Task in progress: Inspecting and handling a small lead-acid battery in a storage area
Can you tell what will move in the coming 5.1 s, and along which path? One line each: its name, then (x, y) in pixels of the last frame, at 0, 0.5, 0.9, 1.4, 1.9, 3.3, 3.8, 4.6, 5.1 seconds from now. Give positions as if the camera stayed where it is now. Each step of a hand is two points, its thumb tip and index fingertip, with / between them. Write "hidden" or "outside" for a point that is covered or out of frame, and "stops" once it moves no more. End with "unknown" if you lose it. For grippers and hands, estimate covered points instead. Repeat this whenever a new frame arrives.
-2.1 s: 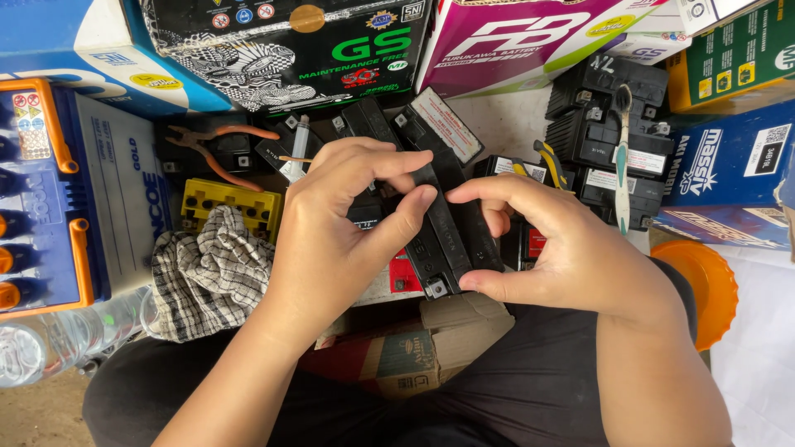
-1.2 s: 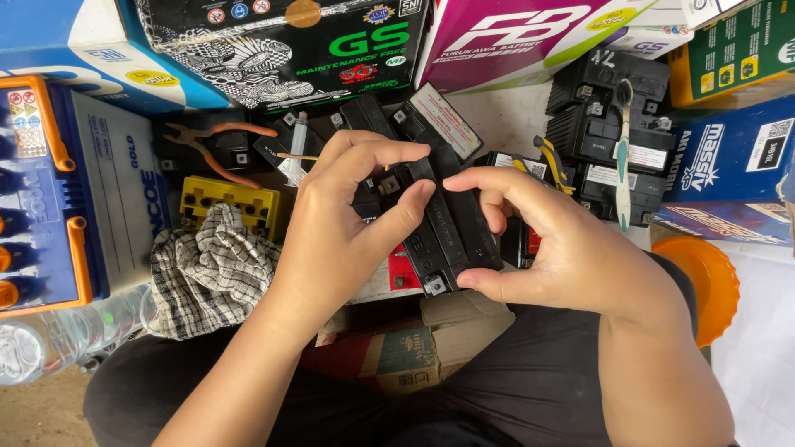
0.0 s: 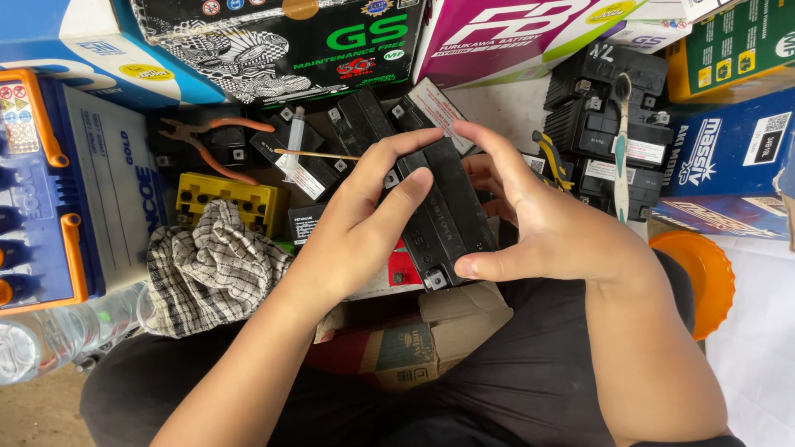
left hand: (421, 176)/(440, 135) (429, 177)/(442, 137) (429, 177)/(440, 140) (451, 253)/(382, 130) (444, 267)/(381, 137) (446, 274)/(370, 136) (441, 271)/(373, 128) (449, 260)/(386, 127) (444, 232)/(423, 145)
right hand: (461, 269)/(454, 123) (457, 276)/(454, 130) (467, 276)/(453, 135) (461, 279)/(450, 137) (461, 280)/(447, 137) (471, 274)/(452, 142) (470, 255)/(447, 140) stops

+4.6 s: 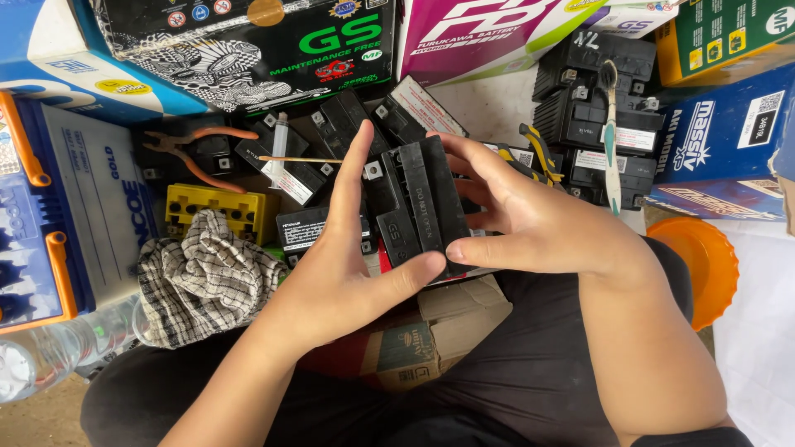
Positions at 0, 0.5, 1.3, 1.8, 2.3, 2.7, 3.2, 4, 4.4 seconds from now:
black battery cell cover strip: (422, 206) (416, 210) (475, 184) (467, 174) (423, 203) (422, 202) (420, 204) stops
left hand: (433, 258)/(365, 128) (428, 230)/(403, 144) (406, 226)/(378, 234) (428, 246)/(399, 250) (407, 229)/(389, 179) (418, 229)/(392, 166) (419, 233)/(392, 167) (421, 233)/(411, 184) (420, 232)/(413, 181)
right hand: (453, 250)/(429, 139) (452, 250)/(429, 140) (468, 182)/(451, 152) (459, 194)/(451, 163) (433, 214)/(434, 150) (431, 218)/(441, 135) (429, 220)/(437, 139) (423, 213)/(422, 169) (431, 203)/(429, 152)

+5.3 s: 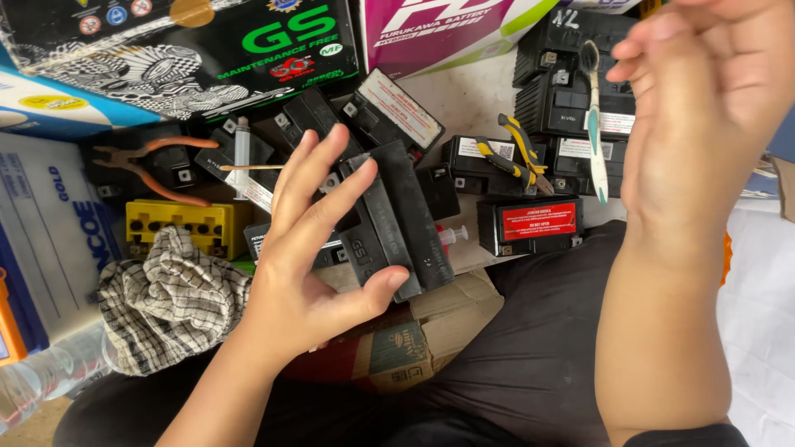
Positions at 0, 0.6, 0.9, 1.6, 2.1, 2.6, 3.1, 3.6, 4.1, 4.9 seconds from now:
small black GS lead-acid battery: (391, 223) (380, 229) (377, 232) (370, 237) (373, 234) (374, 229) (385, 224) (390, 225) (399, 221) (415, 218)
yellow and black pliers: (518, 158) (518, 158) (516, 138) (663, 35) (617, 59) (551, 107) (486, 163) (473, 167) (517, 166) (517, 166)
left hand: (403, 269)/(369, 172) (390, 274)/(361, 172) (386, 279)/(361, 174) (380, 286)/(361, 186) (410, 285)/(371, 180) (407, 277)/(375, 176) (414, 273)/(363, 157) (408, 276)/(355, 159) (404, 285)/(345, 161) (206, 220)/(202, 159)
right hand: (661, 26)/(683, 8) (496, 183)/(501, 94) (509, 178)/(510, 116) (599, 85)/(616, 19) (562, 110)/(602, 10) (510, 146)/(521, 50) (496, 180)/(478, 111) (502, 186)/(461, 137) (431, 159)/(431, 87) (397, 266)/(365, 209)

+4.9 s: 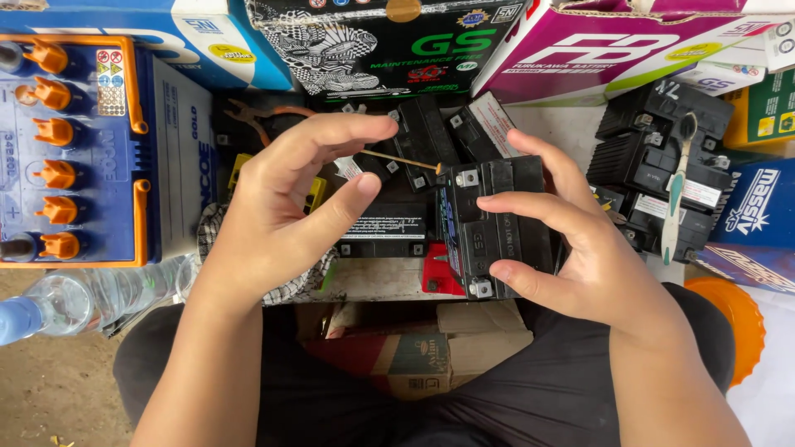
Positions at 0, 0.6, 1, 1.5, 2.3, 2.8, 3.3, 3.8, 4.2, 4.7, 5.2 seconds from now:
small black GS lead-acid battery: (497, 228) (495, 229) (496, 230) (512, 228) (515, 236) (515, 237) (513, 237) (514, 238) (515, 239) (512, 236) (502, 236)
left hand: (373, 179)/(384, 128) (381, 181)/(394, 145) (396, 181)/(416, 165) (505, 265)/(517, 193) (499, 239)/(509, 189) (493, 235)/(505, 192) (491, 241)/(503, 187) (483, 244)/(502, 205) (481, 245)/(501, 206) (485, 244)/(506, 204) (494, 192)/(485, 133)
right hand: (494, 263)/(482, 206) (497, 263)/(499, 172) (496, 265)/(508, 163) (491, 262)/(503, 160) (515, 301)/(509, 165) (508, 303)/(507, 162) (504, 303)/(508, 169) (507, 301)/(509, 166) (504, 303)/(509, 166) (507, 305)/(513, 150) (505, 305)/(529, 149)

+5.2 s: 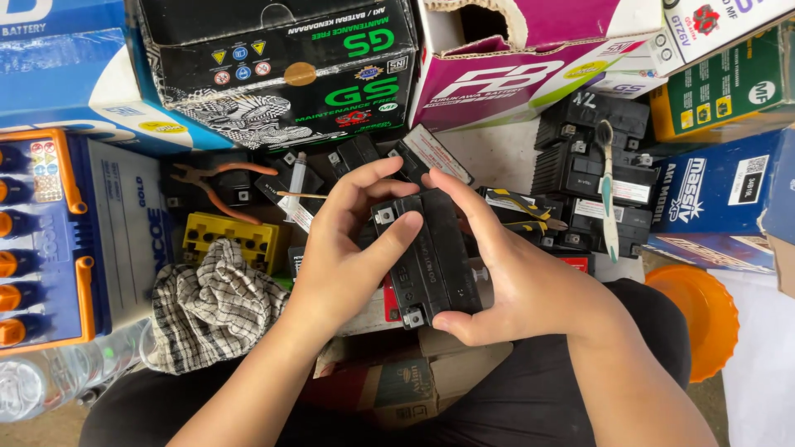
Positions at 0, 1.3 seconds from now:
left hand: (412, 219)/(398, 165) (413, 202)/(425, 191)

